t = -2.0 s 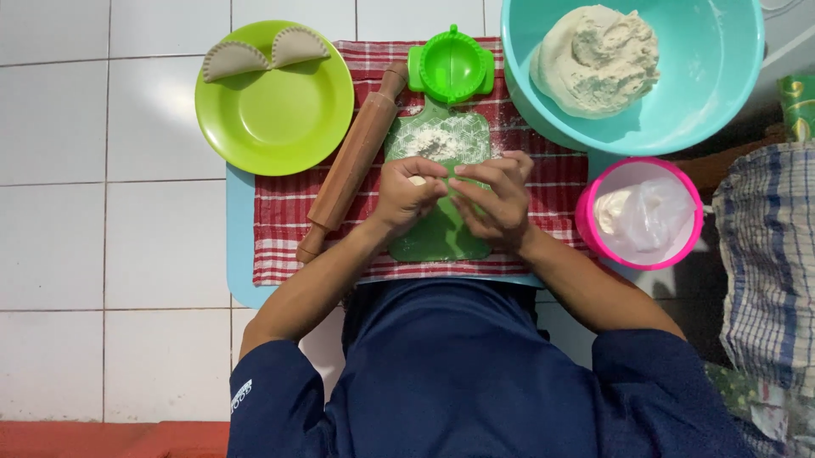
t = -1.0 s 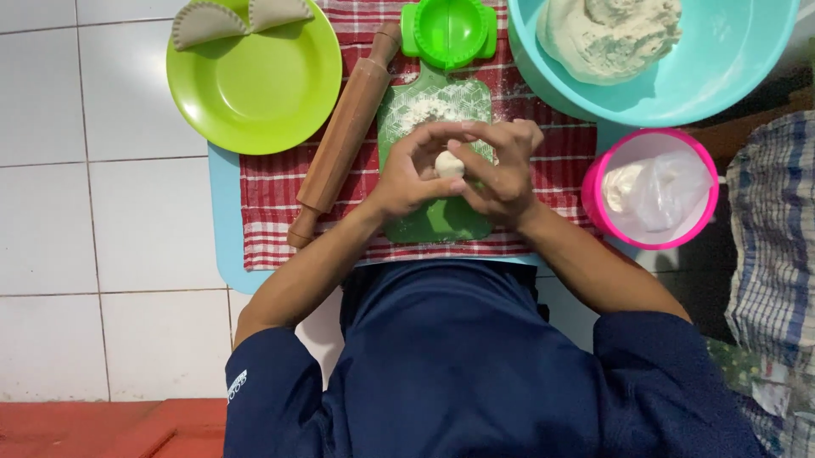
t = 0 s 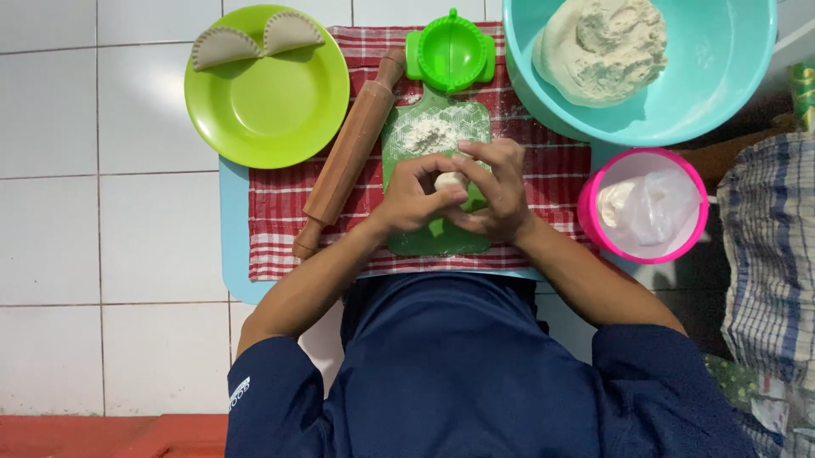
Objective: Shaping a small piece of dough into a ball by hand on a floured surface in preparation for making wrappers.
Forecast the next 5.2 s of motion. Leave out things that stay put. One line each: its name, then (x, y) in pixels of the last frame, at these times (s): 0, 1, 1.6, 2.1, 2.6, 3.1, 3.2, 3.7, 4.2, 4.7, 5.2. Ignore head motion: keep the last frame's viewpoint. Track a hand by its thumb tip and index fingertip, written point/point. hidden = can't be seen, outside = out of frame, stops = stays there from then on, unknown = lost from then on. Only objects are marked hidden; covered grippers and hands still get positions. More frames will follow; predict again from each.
small dough ball: (450, 184) (444, 191) (454, 162) (467, 128) (470, 115) (460, 91) (459, 79) (449, 160) (435, 164) (433, 176) (427, 162)
left hand: (460, 184)/(459, 169) (465, 205)/(454, 165) (473, 199)/(474, 182) (493, 138)/(484, 127) (496, 127)/(485, 119) (470, 100)/(473, 73) (460, 90)/(468, 59) (458, 112)/(473, 135) (416, 112)/(459, 126) (410, 126)/(459, 140) (440, 169)/(451, 147)
right hand: (436, 199)/(453, 160) (442, 197)/(442, 185) (455, 208)/(454, 169) (570, 39)/(581, 10) (546, 21)/(538, 18) outside (487, 25)/(507, 20) (451, 168)/(459, 138) (425, 199)/(439, 141) (427, 188)/(429, 161) (414, 207)/(430, 161)

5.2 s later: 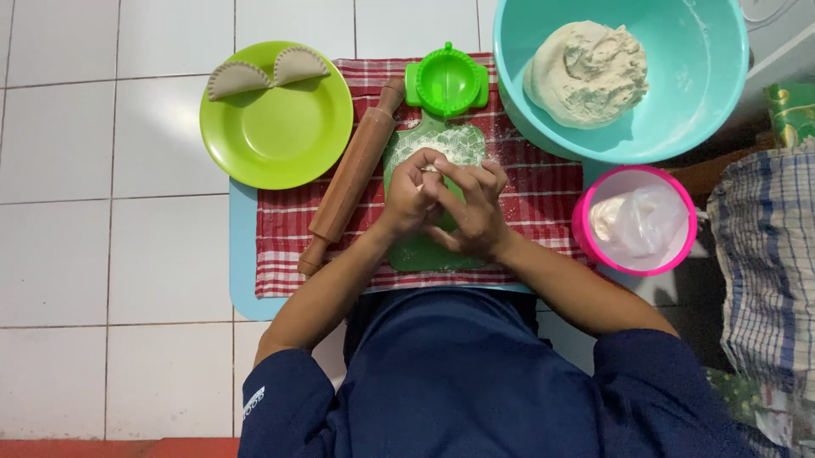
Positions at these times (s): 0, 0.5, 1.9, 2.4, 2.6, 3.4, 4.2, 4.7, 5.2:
small dough ball: (425, 181) (452, 192) (456, 183) (446, 194) (441, 185) (453, 193) (445, 188) (444, 190) (432, 211)
left hand: (437, 186)/(448, 166) (457, 183)/(470, 178) (459, 188)/(461, 159) (469, 202)/(472, 170) (459, 190)/(465, 181) (449, 173)/(460, 149) (463, 188)/(462, 180) (461, 179)/(458, 184) (443, 166)/(466, 177)
right hand: (414, 223)/(428, 179) (433, 205)/(446, 168) (445, 188)/(449, 166) (444, 195)/(445, 175) (431, 209)/(445, 166) (433, 194)/(444, 169) (433, 198)/(443, 165) (435, 194)/(442, 164) (421, 210)/(426, 193)

